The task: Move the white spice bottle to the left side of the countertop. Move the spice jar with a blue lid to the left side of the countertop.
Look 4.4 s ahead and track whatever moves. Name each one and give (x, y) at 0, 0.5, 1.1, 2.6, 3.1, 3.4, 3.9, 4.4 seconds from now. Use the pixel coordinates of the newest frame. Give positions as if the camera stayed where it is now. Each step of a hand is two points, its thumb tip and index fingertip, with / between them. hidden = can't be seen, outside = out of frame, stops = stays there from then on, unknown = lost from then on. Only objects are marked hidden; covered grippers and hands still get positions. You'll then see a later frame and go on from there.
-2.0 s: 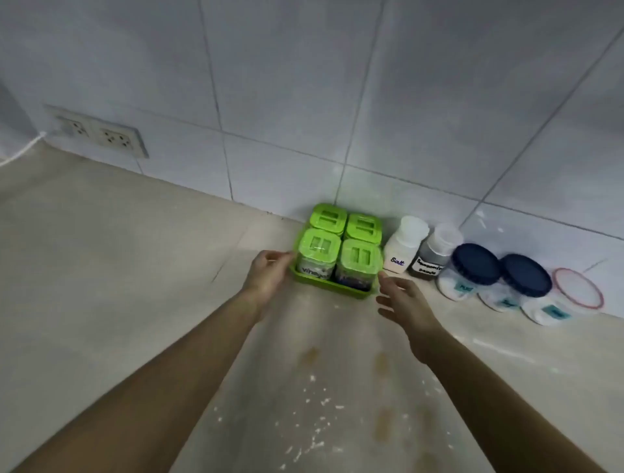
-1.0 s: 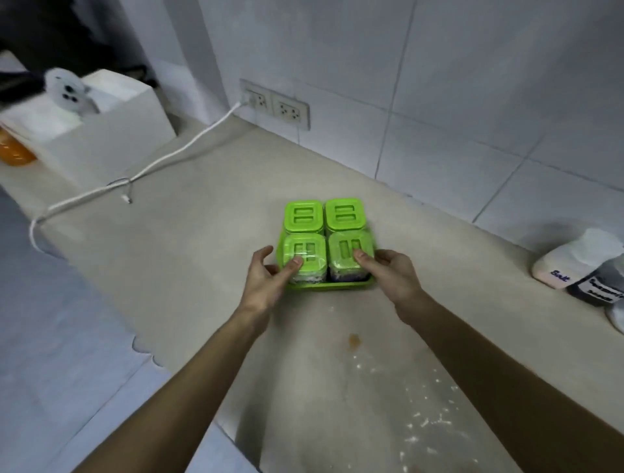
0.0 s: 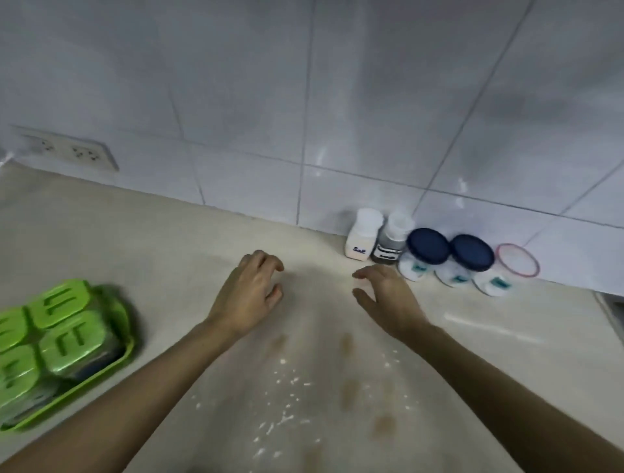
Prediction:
white salt bottle: (364, 234) (365, 237) (306, 251) (126, 267) stops
clear spice bottle with dark contents: (392, 240) (386, 240) (351, 242) (170, 257) stops
spice jar with blue lid: (423, 255) (423, 255) (423, 255) (423, 255) (422, 254) (401, 258) (234, 294) (154, 308)
spice jar with blue lid: (465, 260) (465, 260) (465, 260) (465, 260) (453, 259) (438, 259) (286, 286) (204, 294)
left hand: (275, 287)/(278, 271) (378, 236)/(378, 203) (308, 244)/(303, 219) (331, 242)/(325, 231) (445, 260)/(435, 227) (422, 266)/(412, 231) (244, 301)/(225, 263) (164, 314)/(143, 283)
right hand: (356, 294)/(357, 279) (403, 239)/(405, 213) (344, 238)/(349, 214) (395, 280)/(404, 262) (461, 264)/(472, 241) (441, 266)/(456, 235) (278, 305)/(282, 255) (186, 314)/(202, 267)

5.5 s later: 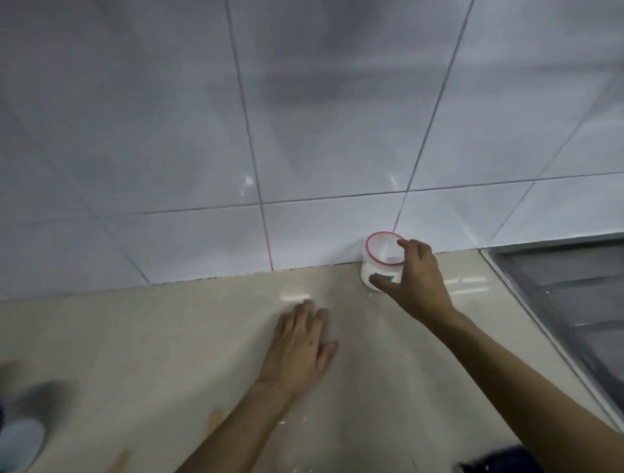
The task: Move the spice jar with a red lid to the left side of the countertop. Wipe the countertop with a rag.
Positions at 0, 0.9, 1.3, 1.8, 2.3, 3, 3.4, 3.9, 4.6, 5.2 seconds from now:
clear spice jar with red-rimmed lid: (384, 260) (272, 373) outside outside outside stops
dark blue rag: (502, 461) (502, 461) (502, 461) (502, 461) (502, 461) outside outside outside outside outside
left hand: (339, 338)/(327, 314) (200, 461)/(200, 432) outside outside outside outside outside outside outside outside
right hand: (376, 277)/(404, 244) (245, 426)/(268, 347) outside outside outside outside outside outside outside outside

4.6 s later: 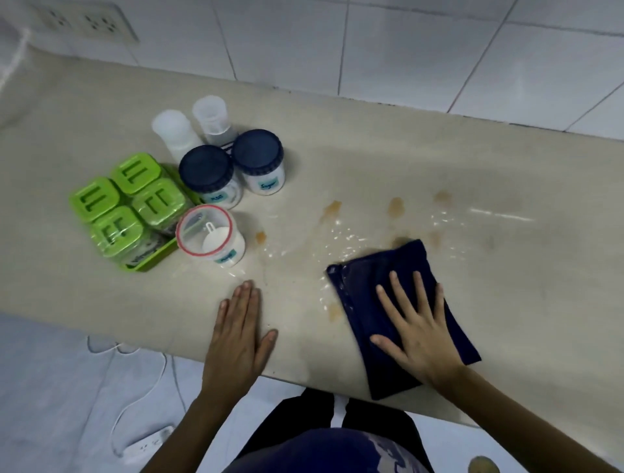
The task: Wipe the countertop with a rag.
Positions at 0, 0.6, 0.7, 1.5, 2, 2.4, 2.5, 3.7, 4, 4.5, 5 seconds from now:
dark blue rag: (400, 316) (342, 307) (300, 305) (294, 253) (297, 307) (330, 270) (381, 265) (403, 281) (420, 253) (435, 248) (398, 190)
left hand: (272, 327)/(253, 290) (269, 323)/(239, 287) (266, 320)/(234, 286) (265, 318)/(236, 286) (257, 328)/(229, 297) (269, 319)/(244, 286) (281, 322)/(258, 287) (327, 304)/(307, 267) stops
right hand: (367, 328)/(378, 285) (322, 327)/(314, 293) (289, 323)/(278, 290) (280, 264)/(280, 233) (279, 342)/(285, 293) (325, 287)/(327, 252) (370, 278)/(372, 247) (371, 300)/(374, 271) (425, 255)/(416, 233) (436, 254)/(429, 248) (387, 189)/(387, 169)

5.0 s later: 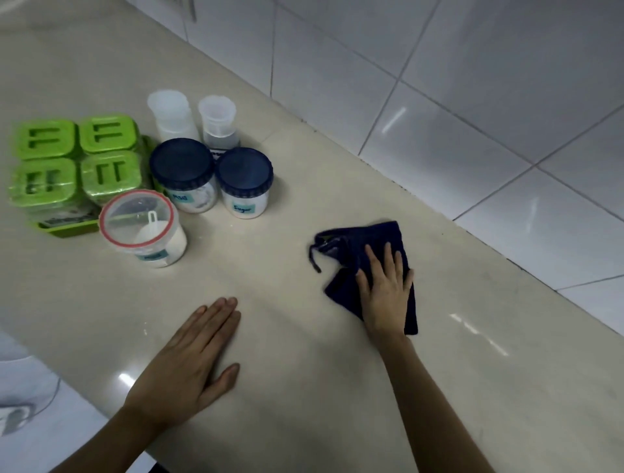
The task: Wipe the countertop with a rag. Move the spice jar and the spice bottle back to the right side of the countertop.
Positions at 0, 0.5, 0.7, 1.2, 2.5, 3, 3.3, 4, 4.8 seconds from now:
dark blue rag: (371, 274) (339, 336) (308, 271) (336, 306) (345, 403) (379, 448) outside outside hidden
left hand: (238, 364)/(238, 312) (237, 364)/(237, 312) (238, 365)/(236, 312) (238, 361)/(236, 311) (233, 367)/(235, 315) (308, 460)/(321, 403) outside/(390, 460) outside/(330, 417) (144, 325)/(137, 293)
right hand: (361, 268)/(371, 247) (314, 349)/(318, 315) (286, 278)/(291, 249) (295, 321)/(309, 281) (328, 444)/(346, 410) outside outside outside (133, 292)/(174, 235)

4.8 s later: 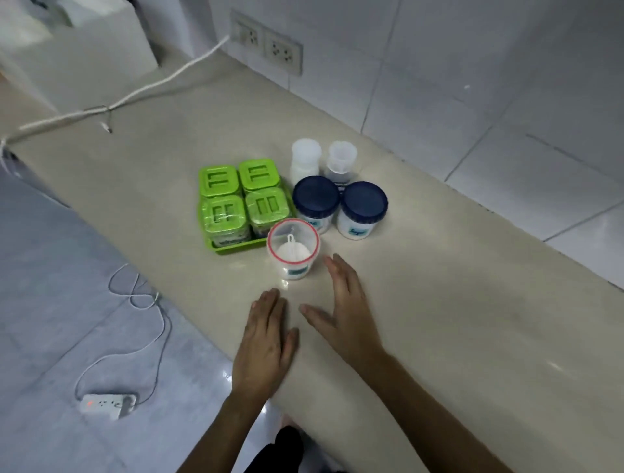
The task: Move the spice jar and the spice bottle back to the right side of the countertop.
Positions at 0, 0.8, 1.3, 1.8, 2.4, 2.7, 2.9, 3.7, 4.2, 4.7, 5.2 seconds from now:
spice jar with blue lid: (316, 204) (316, 204) (316, 204) (316, 204) (316, 204) (316, 204) (316, 204) (347, 223) (518, 278) (555, 260) (570, 272)
spice jar with blue lid: (362, 210) (362, 210) (362, 210) (362, 210) (362, 210) (362, 210) (362, 210) (440, 241) (596, 287) (601, 283) (621, 299)
clear spice jar with red-rimmed lid: (293, 249) (454, 307) outside outside outside stops
left hand: (295, 327)/(282, 300) (402, 352)/(398, 322) (527, 384)/(514, 345) (527, 386)/(513, 347) (530, 383)/(521, 348) (449, 335)/(447, 300) (354, 247)/(339, 215) (371, 239)/(354, 193) (590, 307)/(583, 254) outside (576, 297)/(585, 280)
right hand: (302, 300)/(324, 255) (457, 325)/(500, 305) outside outside outside (516, 315)/(527, 293) (421, 258)/(437, 229) (441, 247)/(471, 216) outside outside (623, 334)/outside

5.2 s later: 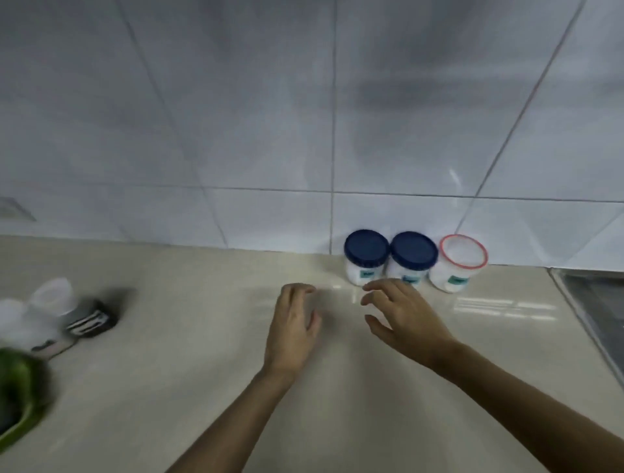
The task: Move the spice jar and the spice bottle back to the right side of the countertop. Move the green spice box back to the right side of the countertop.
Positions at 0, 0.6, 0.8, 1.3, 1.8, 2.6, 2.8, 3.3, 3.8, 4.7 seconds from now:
green spice box with four lidded containers: (18, 395) (18, 395) (18, 395) (18, 395) (18, 395) (18, 395) (18, 395) (18, 395) (53, 393) (233, 283)
white salt bottle: (29, 330) (26, 339) (24, 343) (82, 349) (245, 286) (266, 259) stops
clear spice bottle with dark contents: (73, 309) (73, 309) (57, 328) (143, 315) (293, 262) (296, 258) stops
left hand: (302, 314)/(302, 293) outside outside (13, 356)/(34, 313) (231, 275)/(239, 245) (213, 313)/(217, 288) (122, 413)/(131, 397) outside outside (143, 298)/(140, 291)
right hand: (354, 321)/(353, 306) (20, 351)/(16, 316) outside (84, 322)/(79, 293) (274, 253)/(277, 230) (261, 326)/(259, 303) (186, 382)/(185, 359) outside outside/(2, 387) (197, 303)/(231, 294)

